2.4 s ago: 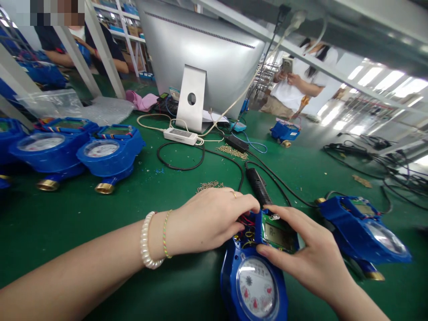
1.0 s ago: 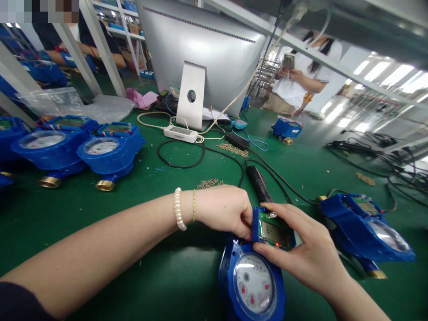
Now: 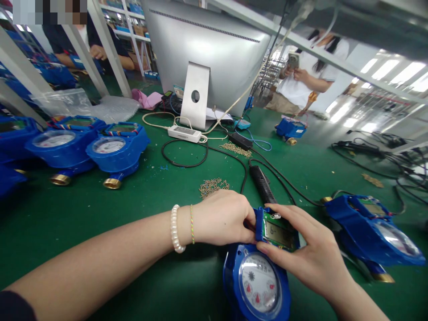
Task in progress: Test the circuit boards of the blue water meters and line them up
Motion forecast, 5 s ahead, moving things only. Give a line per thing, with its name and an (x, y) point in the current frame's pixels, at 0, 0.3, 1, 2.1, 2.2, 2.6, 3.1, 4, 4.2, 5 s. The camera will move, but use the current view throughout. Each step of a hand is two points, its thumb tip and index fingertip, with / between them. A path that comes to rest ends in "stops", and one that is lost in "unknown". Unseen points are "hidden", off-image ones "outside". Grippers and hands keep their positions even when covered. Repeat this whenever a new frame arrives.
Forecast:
blue water meter with LCD circuit board: (259, 266) (260, 266) (259, 263) (264, 263) (266, 262) (264, 259) (250, 249) (254, 245) (255, 247) (258, 245)
left hand: (255, 236)/(253, 238) (251, 227)/(249, 231) (248, 227)/(245, 222) (263, 242)/(266, 211) (261, 242)/(264, 211) (256, 238)/(260, 210) (235, 227)/(235, 201) (242, 231)/(246, 199) (240, 230)/(245, 200) (248, 230)/(239, 202)
right hand: (260, 241)/(267, 209) (258, 241)/(267, 210) (257, 238)/(262, 209) (282, 249)/(266, 206) (303, 236)/(275, 204) (304, 242)/(284, 217) (274, 220)/(262, 200) (255, 228)/(253, 197) (260, 228)/(256, 198) (275, 225)/(263, 201)

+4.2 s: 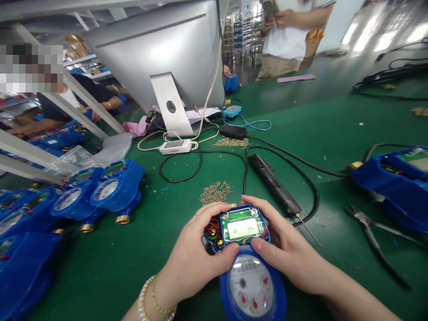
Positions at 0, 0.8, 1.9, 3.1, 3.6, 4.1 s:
blue water meter with LCD circuit board: (249, 263) (253, 259) (258, 257) (252, 253) (252, 255) (252, 258)
left hand: (234, 243)/(231, 208) (243, 241)/(231, 210) (232, 237)/(262, 237) (227, 240)/(256, 237) (225, 240)/(257, 237) (233, 239)/(246, 227)
right hand: (252, 238)/(246, 201) (270, 230)/(253, 204) (273, 232)/(255, 203) (270, 232)/(267, 238) (266, 214)/(257, 202) (263, 218)/(249, 205)

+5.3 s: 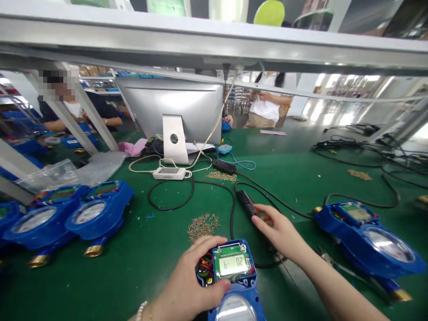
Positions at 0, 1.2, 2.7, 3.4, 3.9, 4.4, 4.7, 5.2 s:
blue water meter with LCD circuit board: (234, 290) (230, 281) (230, 285) (232, 293) (230, 310) (231, 308) (232, 308) (236, 314)
black electric screwdriver: (250, 210) (252, 181) (265, 193) (270, 197) (267, 198) (265, 199) (264, 199) (240, 201)
left hand: (221, 284)/(227, 244) (229, 302)/(229, 247) (227, 301)/(226, 246) (229, 301)/(227, 247) (230, 296)/(230, 250) (225, 294)/(228, 248) (233, 295)/(234, 247) (234, 286)/(231, 243)
right hand: (253, 219)/(253, 207) (240, 177)/(249, 169) (282, 165)/(277, 160) (287, 162)/(285, 158) unknown

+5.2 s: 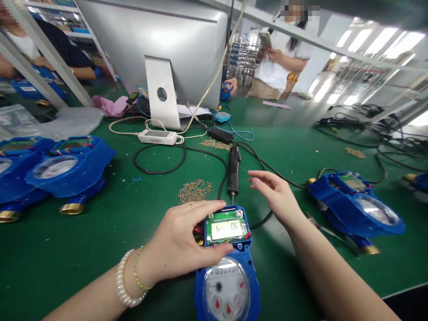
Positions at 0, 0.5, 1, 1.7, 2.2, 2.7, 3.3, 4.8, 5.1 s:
blue water meter with LCD circuit board: (226, 266) (225, 270) (227, 270) (228, 269) (230, 273) (231, 273) (229, 270) (232, 270) (233, 272)
right hand: (251, 180)/(250, 176) (250, 244)/(247, 219) (240, 251)/(227, 202) (242, 241)/(224, 205) (257, 238)/(235, 207) (253, 248)/(245, 209) (236, 246)/(232, 234) (268, 217)/(257, 212) (257, 229)/(245, 214)

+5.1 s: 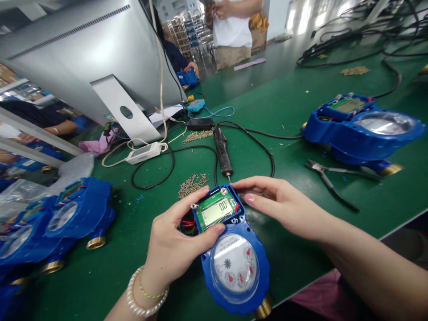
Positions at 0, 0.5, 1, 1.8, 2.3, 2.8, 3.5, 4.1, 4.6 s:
blue water meter with LCD circuit board: (229, 246) (230, 245) (226, 241) (224, 241) (221, 240) (226, 240) (226, 239) (229, 237) (230, 239)
left hand: (218, 225)/(206, 191) (225, 224)/(211, 194) (217, 230)/(210, 192) (215, 237)/(212, 194) (192, 233)/(191, 220) (190, 230)/(189, 208) (217, 228)/(217, 195) (220, 227)/(217, 195) (212, 229)/(232, 210)
right hand: (241, 198)/(230, 189) (241, 196)/(230, 184) (229, 206)/(221, 183) (229, 215)/(225, 181) (218, 221)/(214, 190) (219, 220)/(215, 191) (258, 220)/(245, 200) (252, 211)/(245, 215) (252, 214)/(244, 217)

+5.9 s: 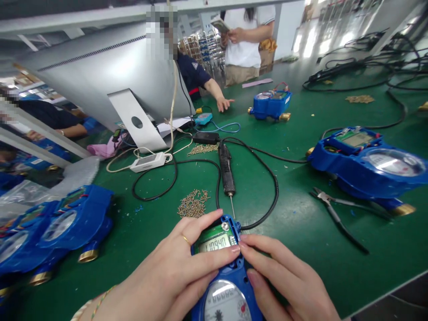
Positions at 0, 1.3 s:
blue water meter with LCD circuit board: (223, 276) (215, 247)
black electric screwdriver: (226, 169) (255, 115)
left hand: (206, 260)/(241, 250) (222, 277)/(215, 219)
right hand: (259, 273)/(241, 252) (241, 95)/(240, 99)

